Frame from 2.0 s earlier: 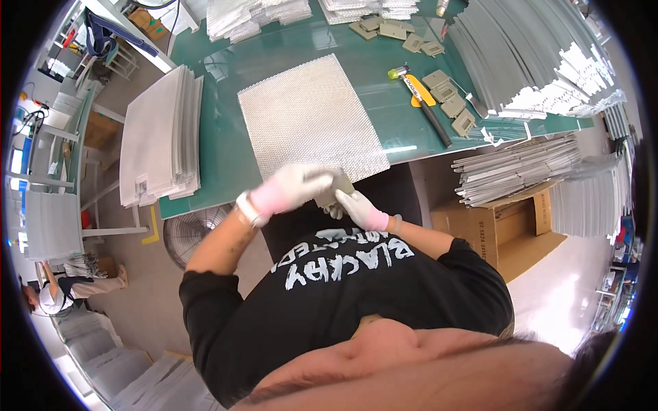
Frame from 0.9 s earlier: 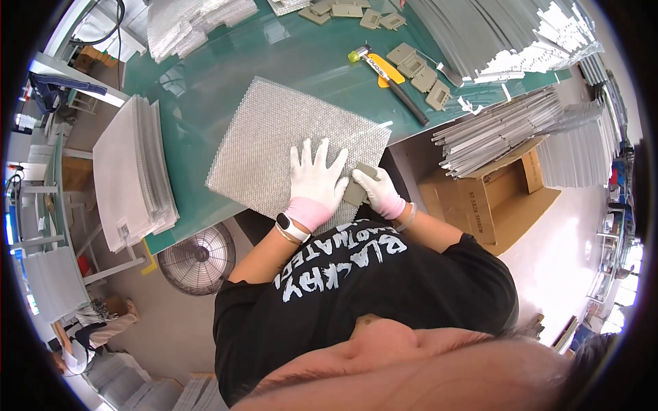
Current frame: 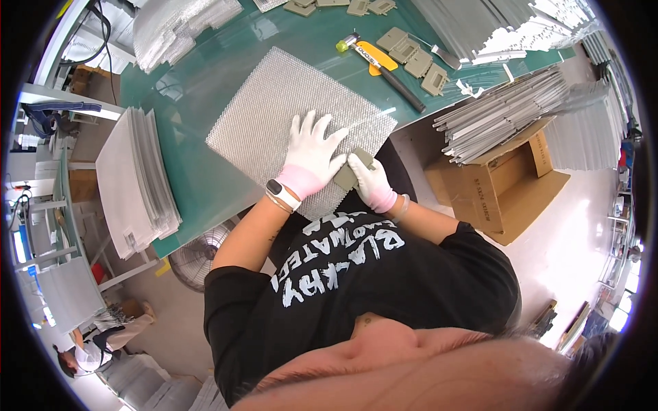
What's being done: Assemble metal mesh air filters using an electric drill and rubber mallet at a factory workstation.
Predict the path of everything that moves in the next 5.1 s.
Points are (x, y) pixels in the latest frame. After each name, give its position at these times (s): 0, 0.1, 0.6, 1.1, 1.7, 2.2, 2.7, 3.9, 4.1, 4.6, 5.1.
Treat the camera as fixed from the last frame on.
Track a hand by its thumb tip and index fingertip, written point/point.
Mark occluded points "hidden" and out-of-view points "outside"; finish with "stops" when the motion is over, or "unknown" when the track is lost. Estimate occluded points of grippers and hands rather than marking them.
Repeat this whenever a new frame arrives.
silver metal mesh sheet: (296, 125) (297, 125) (299, 129) (298, 93) (269, 81) (269, 88) (269, 88) (269, 88) (269, 88) (262, 102) (231, 83)
olive plastic latch plate: (353, 170) (352, 170) (351, 171) (329, 143) (299, 130) (294, 133) (294, 133) (294, 133) (294, 133) (262, 161) (246, 125)
bendable aluminum frame strip: hidden hidden hidden hidden (513, 115) (485, 125) (423, 139) (388, 188) (387, 182) (379, 195) (364, 183)
left hand: (343, 155)/(344, 129) (343, 156)/(345, 130) (341, 157)/(344, 131) (324, 141)/(326, 116) (301, 143)/(295, 105) (381, 178)/(386, 165) (342, 158)/(360, 146) (228, 210)/(262, 203) (256, 202)/(242, 192) (313, 145)/(329, 132) (295, 92)/(298, 82)
right hand: (351, 157)/(345, 158) (350, 158)/(345, 159) (353, 151)/(344, 152) (361, 176)/(357, 165) (454, 132)/(452, 131) (415, 151)/(420, 147) (419, 135)/(412, 138) (352, 29)/(341, 39) (337, 45)/(331, 54) (337, 135)/(330, 107) (330, 125)/(320, 102)

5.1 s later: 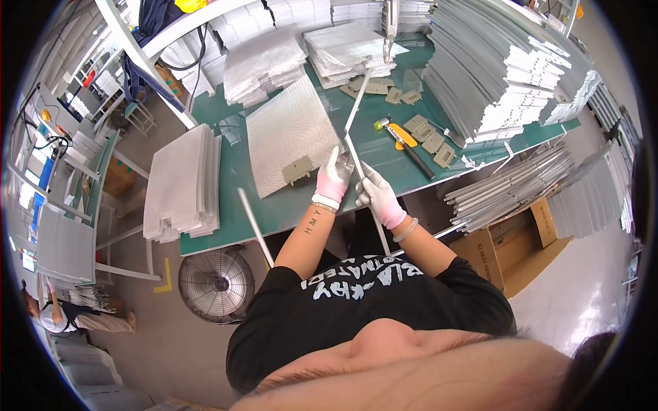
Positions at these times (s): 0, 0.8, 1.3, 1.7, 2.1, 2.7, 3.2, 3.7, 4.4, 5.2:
silver metal mesh sheet: (292, 136) (291, 138) (295, 138) (305, 126) (279, 121) (273, 17) (266, 16) (281, 31) (296, 68) (293, 81)
olive plastic latch plate: (297, 170) (306, 171) (309, 168) (322, 163) (309, 194) (295, 94) (292, 100) (299, 100) (309, 130) (304, 131)
bendable aluminum frame strip: (381, 234) (395, 218) (393, 218) (400, 218) (397, 218) (373, 149) (373, 143) (369, 137) (370, 145) (363, 137)
left hand: (340, 155)/(343, 148) (343, 165)/(349, 156) (259, 184)/(265, 173) (271, 187)/(246, 165) (236, 224)/(237, 224) (217, 127)/(209, 116) (226, 131)/(218, 123) (232, 133)/(218, 110) (255, 150)/(250, 133) (231, 129)/(225, 114)
right hand: (362, 181)/(357, 165) (344, 147)/(344, 147) (354, 150)/(349, 149) (376, 146)/(366, 141) (384, 159)/(372, 152) (362, 74)/(373, 81) (356, 85)/(357, 71) (364, 83)/(364, 71) (368, 113)/(361, 95) (364, 79)/(373, 84)

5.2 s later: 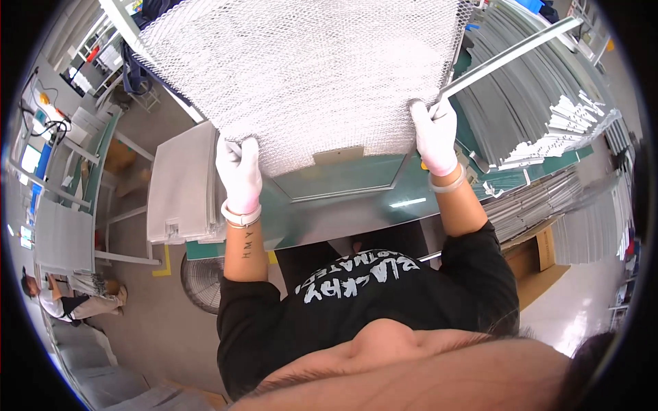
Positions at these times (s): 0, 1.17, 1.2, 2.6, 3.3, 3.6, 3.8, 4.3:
silver metal mesh sheet: (324, 87) (334, 125) (333, 127) (339, 147) (359, 220) (362, 252) (359, 253) (343, 169)
olive plastic latch plate: (338, 156) (341, 174) (341, 175) (345, 186) (347, 193) (348, 195) (351, 194) hidden
bendable aluminum frame strip: (401, 170) (404, 167) (403, 167) (406, 160) (411, 182) (421, 211) (419, 209) (418, 151)
left hand: (249, 139)/(243, 123) (245, 132)/(241, 115) (247, 136)/(241, 118) (242, 132)/(244, 128) (259, 249)/(302, 221) (323, 245)/(348, 217) (332, 235)/(345, 208) (268, 199)/(270, 193)
right hand: (408, 101)/(417, 107) (409, 106)/(418, 116) (408, 108)/(415, 114) (413, 98)/(416, 97) (451, 219)/(444, 207) (444, 269)/(445, 259) (445, 262)/(445, 251) (425, 134)/(417, 137)

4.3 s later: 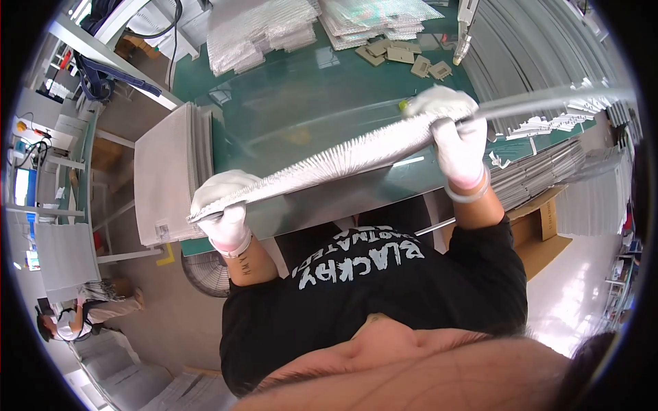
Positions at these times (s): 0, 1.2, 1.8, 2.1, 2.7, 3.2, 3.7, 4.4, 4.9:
silver metal mesh sheet: (334, 164) (364, 240) (332, 148) (320, 126) (323, 132) (365, 222) (371, 234) (363, 230) (338, 186)
bendable aluminum frame strip: (427, 139) (423, 181) (411, 133) (405, 110) (401, 129) (417, 163) (425, 174) (418, 171) (433, 146)
left hand: (248, 208)/(251, 196) (349, 187)/(358, 171) (232, 196)/(226, 174) (217, 138)/(208, 127) (223, 146)/(223, 138) (311, 255)/(331, 229) (291, 209)/(291, 193) (282, 202)/(285, 187) (278, 230)/(273, 211)
right hand: (435, 116)/(423, 117) (449, 238)/(450, 219) (407, 111)/(407, 101) (370, 157)/(387, 120) (416, 72)/(415, 70) (463, 209)/(461, 190) (464, 212)/(464, 208) (456, 215)/(458, 208) (451, 131)/(442, 131)

